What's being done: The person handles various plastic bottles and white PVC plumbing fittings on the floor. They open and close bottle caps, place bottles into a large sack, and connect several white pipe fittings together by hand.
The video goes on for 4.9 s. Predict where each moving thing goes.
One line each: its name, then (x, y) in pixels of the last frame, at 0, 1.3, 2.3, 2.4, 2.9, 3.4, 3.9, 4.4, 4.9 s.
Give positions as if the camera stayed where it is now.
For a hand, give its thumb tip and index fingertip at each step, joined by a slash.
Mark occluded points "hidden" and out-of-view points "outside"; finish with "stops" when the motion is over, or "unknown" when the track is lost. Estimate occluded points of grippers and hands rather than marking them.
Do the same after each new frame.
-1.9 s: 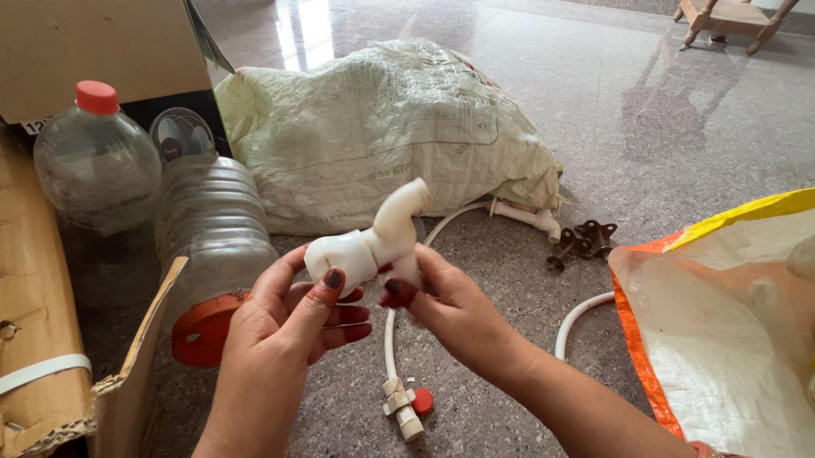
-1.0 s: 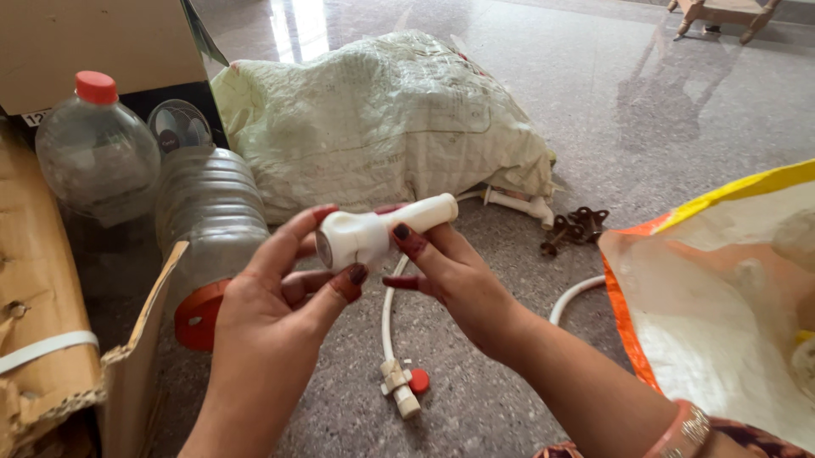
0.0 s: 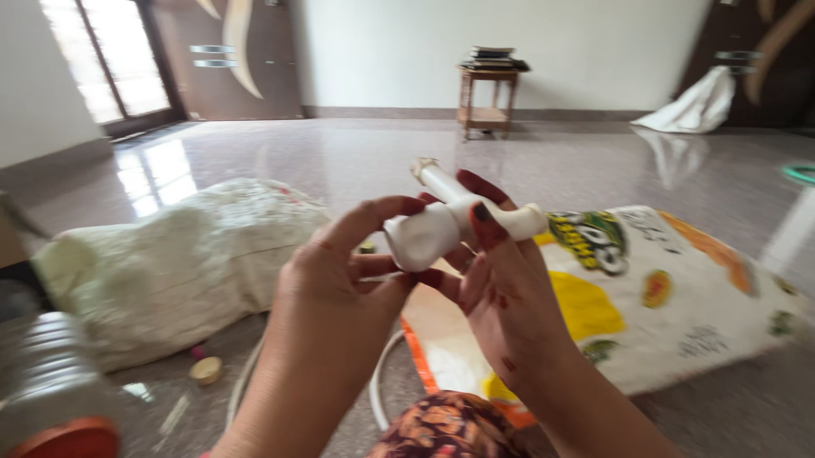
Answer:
white plastic tap: (456, 220) outside hidden hidden hidden hidden hidden hidden hidden
clear Mirinda bottle with orange label: hidden hidden outside outside outside outside outside (187, 337) (203, 341)
left hand: (420, 273)/(421, 207) outside outside outside outside outside (8, 397)/outside (145, 397)/(129, 363) (146, 402)/(137, 382)
right hand: (489, 211)/(464, 174) outside outside outside outside outside (145, 305)/(134, 292) (241, 302)/(228, 307) (244, 315)/(236, 319)

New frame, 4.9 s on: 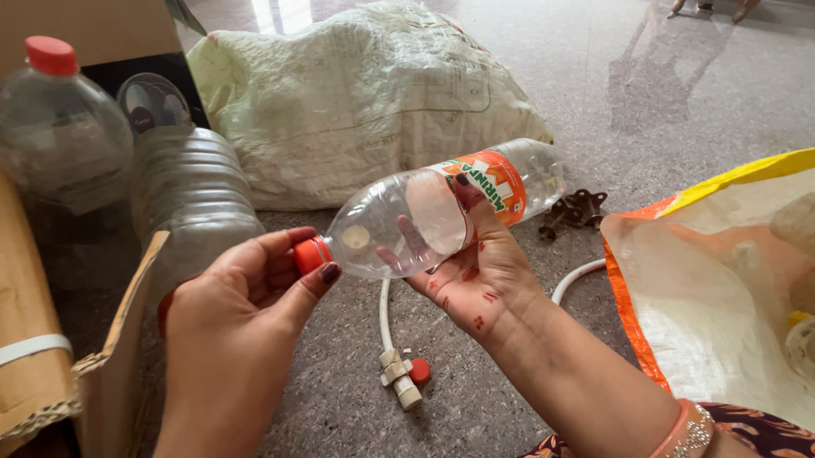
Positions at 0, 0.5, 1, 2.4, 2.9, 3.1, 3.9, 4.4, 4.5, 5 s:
clear Mirinda bottle with orange label: (439, 209) (444, 195) (451, 204) (446, 209) (453, 207) (452, 205) (248, 137) (263, 255) (268, 262) (312, 267)
left hand: (327, 273)/(312, 236) (313, 275)/(301, 220) (295, 255)/(303, 231) (323, 272)/(319, 220) (326, 269)/(325, 233) (323, 269)/(336, 274) (3, 171)/(38, 176) (140, 196)/(164, 135) (149, 198)/(157, 134) (217, 233)/(210, 212)
right hand: (463, 180)/(434, 181) (483, 167)/(442, 173) (486, 173)/(450, 177) (485, 179)/(453, 185) (490, 178)/(454, 188) (492, 175)/(456, 185) (332, 277)/(381, 119) (304, 336)/(347, 207) (305, 337)/(344, 208) (351, 312)/(358, 200)

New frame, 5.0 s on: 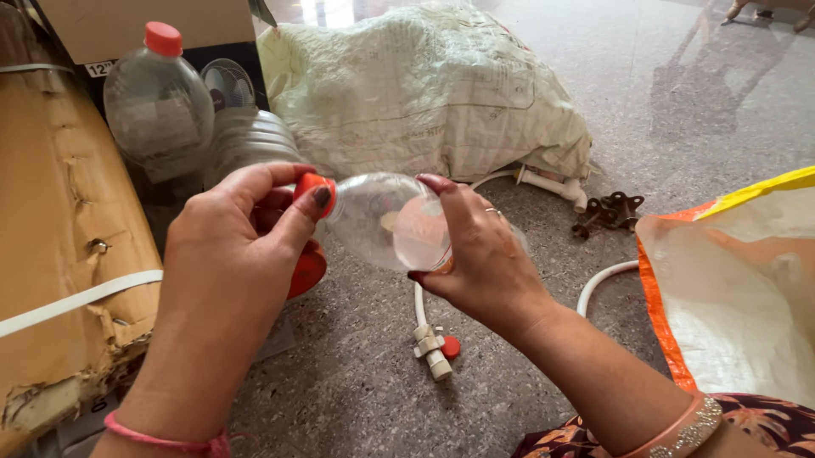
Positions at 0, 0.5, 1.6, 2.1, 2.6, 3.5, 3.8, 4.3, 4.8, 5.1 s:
clear Mirinda bottle with orange label: (401, 226) (397, 225) (390, 242) (368, 240) (440, 195) (418, 172) (507, 100) (592, 263) outside outside
yellow and white printed sack: (736, 282) (736, 282) (736, 282) (736, 282) (736, 282) (736, 282) (736, 282) (736, 282) outside outside
left hand: (321, 194)/(310, 177) (332, 187)/(321, 172) (335, 179)/(298, 183) (290, 154)/(267, 181) (439, 261)/(386, 181) (421, 260)/(346, 147) (423, 252)/(361, 159) (520, 314)/(479, 233) (813, 336)/(747, 251) outside
right hand: (408, 280)/(426, 180) (403, 279)/(420, 182) (399, 308)/(409, 200) (379, 310)/(390, 203) (483, 159)/(444, 159) (432, 197)/(428, 167) (547, 129)/(527, 91) outside outside outside

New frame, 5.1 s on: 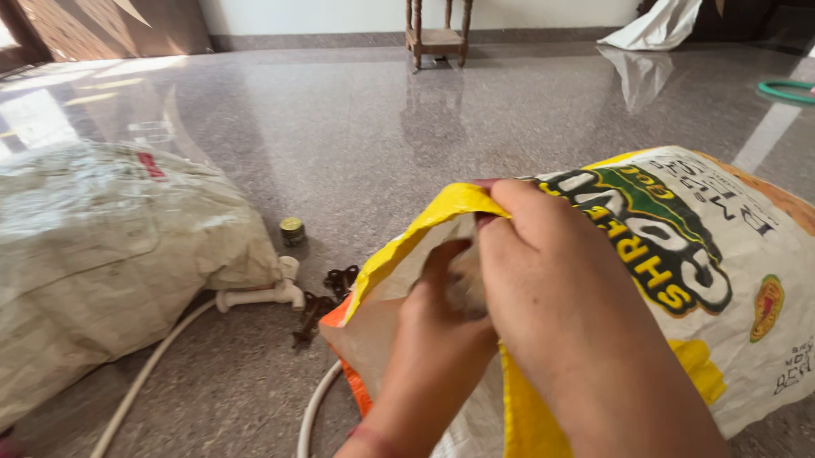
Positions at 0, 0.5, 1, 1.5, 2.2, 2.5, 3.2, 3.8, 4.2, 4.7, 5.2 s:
yellow and white printed sack: (624, 299) (613, 280) (601, 276) (410, 342) stops
left hand: (514, 306)/(468, 243) (534, 229)/(505, 212) (526, 241)/(496, 207) (296, 380)/(274, 338) outside outside outside unknown
right hand: (531, 213)/(522, 185) (521, 237)/(512, 212) (503, 230)/(495, 197) (119, 314)/(91, 203) outside outside outside outside outside outside outside

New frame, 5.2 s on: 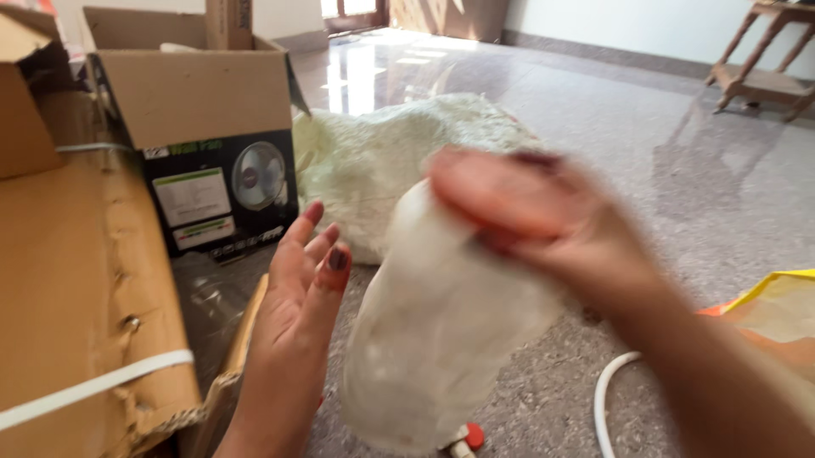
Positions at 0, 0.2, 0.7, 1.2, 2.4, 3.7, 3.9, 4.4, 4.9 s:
ribbed plastic jar with orange lid: (452, 305) (533, 242) (453, 262) (431, 273) (480, 259) (456, 285) (450, 291) (416, 283) (391, 234)
left hand: (330, 260)/(316, 215) (336, 274)/(314, 244) (255, 258)/(325, 246) (342, 333)/(282, 205) (319, 283)/(366, 286) (351, 309)/(422, 313) (348, 292)/(430, 292) (304, 280)/(363, 259) (279, 259)/(321, 250)
right hand: (478, 236)/(510, 156) (737, 117)/(666, 88) (661, 185)/(614, 195) (602, 195)/(569, 190) (618, 172)/(615, 136) (544, 190)/(542, 189) (541, 204)/(498, 221) (518, 213)/(475, 210) (543, 188)/(482, 192)

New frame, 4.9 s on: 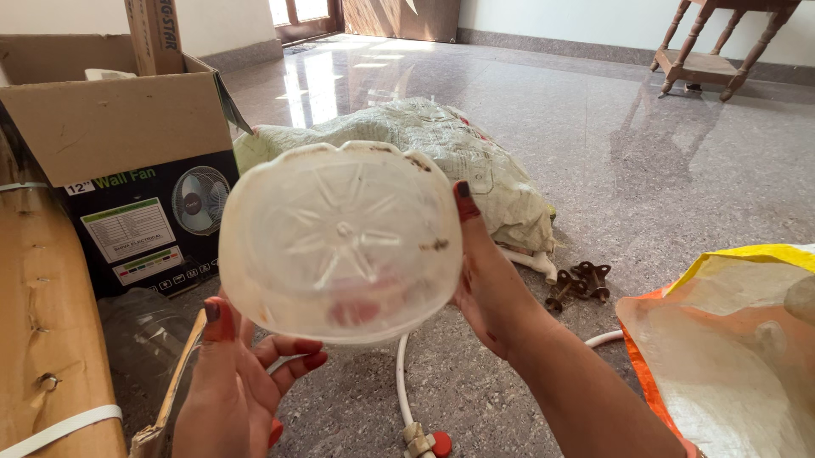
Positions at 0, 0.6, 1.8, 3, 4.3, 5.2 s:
ribbed plastic jar with orange lid: (344, 248) (336, 261) (358, 263) (338, 369) (353, 426) (350, 420)
left hand: (206, 296)/(262, 276) (212, 293)/(258, 279) (335, 394)/(261, 243) (333, 345)/(242, 302) (392, 357)/(389, 259) (383, 299)/(395, 264)
right hand: (470, 197)/(421, 201) (457, 202)/(421, 204) (486, 192)/(433, 199) (400, 274)/(372, 258) (404, 346)/(402, 274) (313, 416)/(398, 280)

